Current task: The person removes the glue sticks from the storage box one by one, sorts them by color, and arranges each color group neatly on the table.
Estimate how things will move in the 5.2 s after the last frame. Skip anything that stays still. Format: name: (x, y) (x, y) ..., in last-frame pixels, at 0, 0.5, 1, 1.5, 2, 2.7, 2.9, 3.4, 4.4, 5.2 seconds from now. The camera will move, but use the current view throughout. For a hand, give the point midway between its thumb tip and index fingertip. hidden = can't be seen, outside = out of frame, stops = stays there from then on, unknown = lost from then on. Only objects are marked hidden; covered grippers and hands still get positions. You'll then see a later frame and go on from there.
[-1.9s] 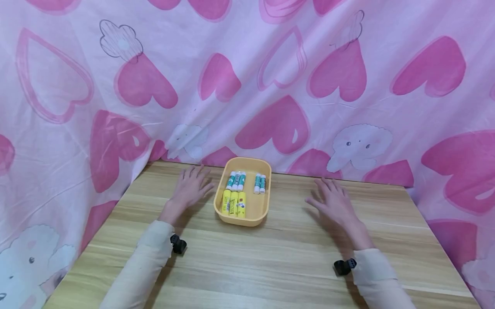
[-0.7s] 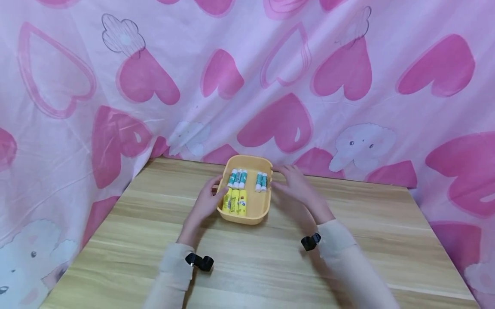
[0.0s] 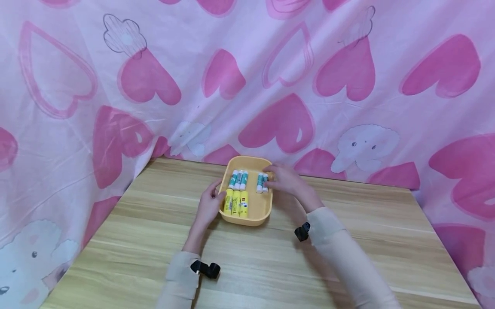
green and white glue stick: (265, 183) (265, 183) (265, 182) (264, 181) (263, 180) (263, 181) (263, 179) (270, 173) (291, 188) (293, 193)
right hand: (264, 179) (261, 181) (262, 183) (262, 185) (259, 185) (259, 183) (258, 179) (267, 171) (289, 187) (292, 191)

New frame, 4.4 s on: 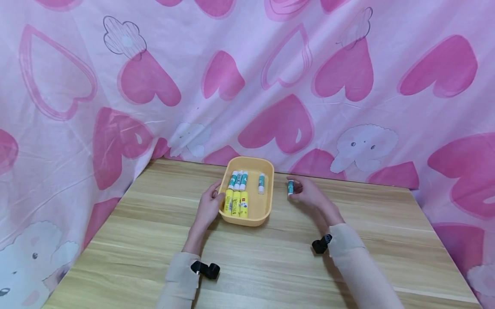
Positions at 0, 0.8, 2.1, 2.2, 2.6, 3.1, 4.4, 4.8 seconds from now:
green and white glue stick: (261, 183) (261, 183) (261, 183) (261, 183) (261, 183) (261, 183) (251, 181) (248, 181)
right hand: (289, 187) (292, 191) (286, 181) (284, 180) (275, 176) (264, 179) (251, 182) (249, 183)

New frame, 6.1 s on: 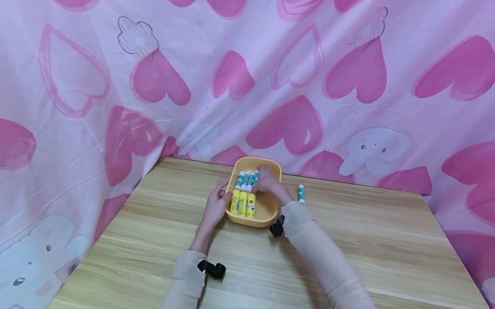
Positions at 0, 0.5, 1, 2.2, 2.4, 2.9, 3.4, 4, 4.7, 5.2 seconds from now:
green and white glue stick: (256, 178) (262, 174) (272, 173) (294, 179) (298, 181) (310, 185) (316, 192) stops
right hand: (256, 180) (261, 175) (271, 172) (293, 178) (297, 180) (309, 185) (315, 192) (316, 196) (319, 192) (316, 184)

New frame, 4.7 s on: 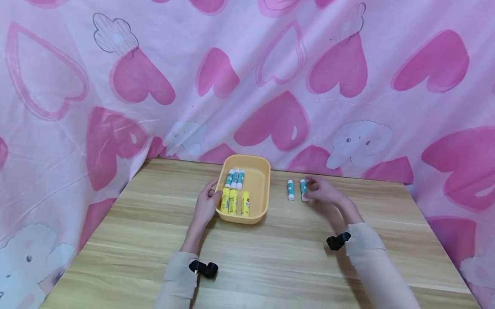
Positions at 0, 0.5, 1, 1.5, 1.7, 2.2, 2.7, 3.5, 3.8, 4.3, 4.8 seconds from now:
right hand: (307, 186) (304, 179) (291, 174) (275, 168) (268, 167) (251, 166) (242, 164) (236, 171) (237, 173) (239, 178) (239, 180)

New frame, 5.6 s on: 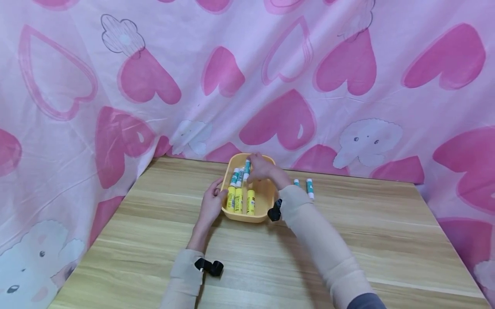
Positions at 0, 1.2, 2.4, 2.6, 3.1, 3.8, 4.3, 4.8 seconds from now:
green and white glue stick: (247, 170) (265, 167) (295, 174) (300, 175) (312, 181) (318, 186) (324, 190) (325, 191)
right hand: (247, 170) (264, 167) (294, 174) (301, 176) (311, 182) (320, 187) (325, 191) (327, 192)

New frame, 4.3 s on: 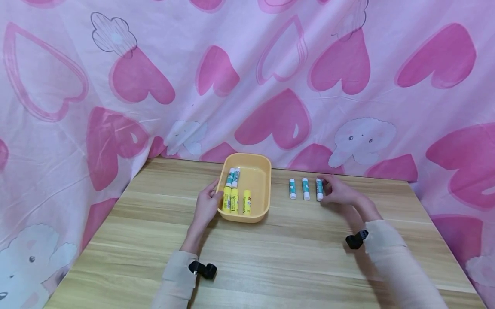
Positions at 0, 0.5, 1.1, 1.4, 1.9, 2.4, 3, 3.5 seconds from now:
right hand: (321, 190) (322, 191) (322, 183) (314, 177) (296, 170) (279, 163) (261, 159) (245, 160)

